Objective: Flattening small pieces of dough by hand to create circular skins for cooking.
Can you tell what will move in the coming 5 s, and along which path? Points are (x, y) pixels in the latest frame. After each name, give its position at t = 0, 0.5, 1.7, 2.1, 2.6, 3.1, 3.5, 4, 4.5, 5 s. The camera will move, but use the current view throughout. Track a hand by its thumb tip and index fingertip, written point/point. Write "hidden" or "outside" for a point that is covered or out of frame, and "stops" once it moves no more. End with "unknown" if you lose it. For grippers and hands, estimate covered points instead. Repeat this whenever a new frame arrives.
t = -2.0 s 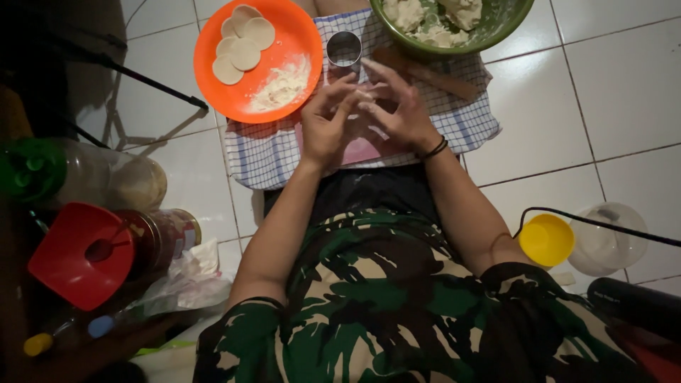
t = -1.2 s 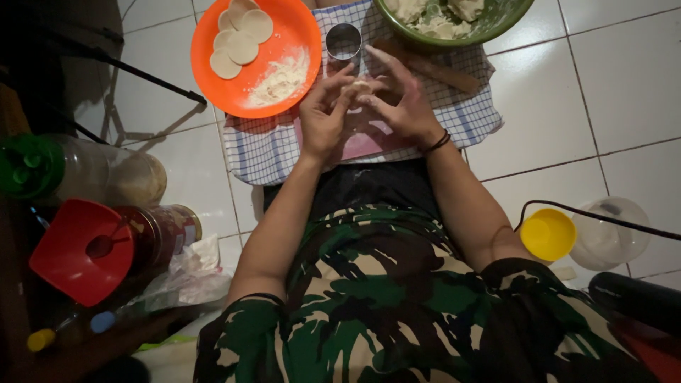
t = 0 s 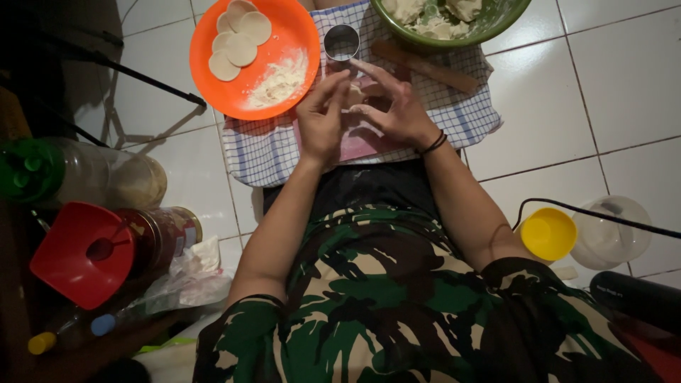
right hand: (358, 112)/(353, 59) (361, 110)/(355, 57) (364, 94)/(358, 82) (363, 95)/(360, 74) (359, 105)/(355, 72) (349, 109)/(345, 68) (359, 107)/(351, 64) (358, 114)/(348, 62) stops

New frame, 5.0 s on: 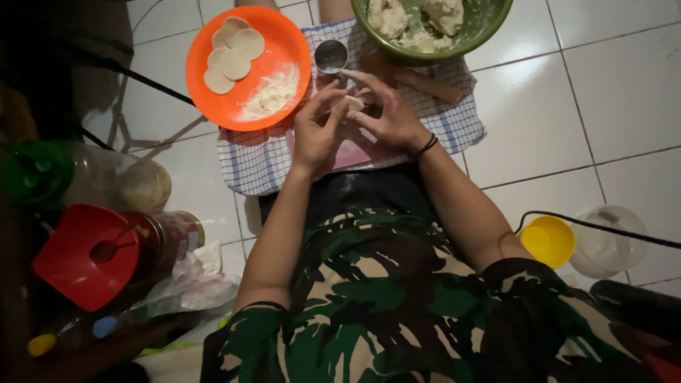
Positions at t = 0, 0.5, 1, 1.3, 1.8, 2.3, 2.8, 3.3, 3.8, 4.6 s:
small round piece of dough: (352, 104) (344, 98) (347, 104) (350, 107) (345, 101) (343, 89) (338, 92) (338, 93) (334, 105) (330, 103)
left hand: (347, 108)/(348, 97) (339, 95)/(338, 83) (339, 96)/(341, 87) (344, 98)/(345, 92) (337, 102)/(338, 89) (333, 99)/(329, 87) (332, 100)/(331, 80) (329, 103)/(326, 83) (339, 108)/(328, 84) (337, 111)/(327, 87)
right hand: (353, 121)/(343, 73) (385, 110)/(395, 81) (433, 97)/(434, 81) (429, 91)/(429, 76) (349, 113)/(349, 57) (344, 103)/(344, 61) (343, 106)/(339, 84) (346, 103)/(343, 82) (339, 117)/(331, 80) (345, 119)/(332, 77)

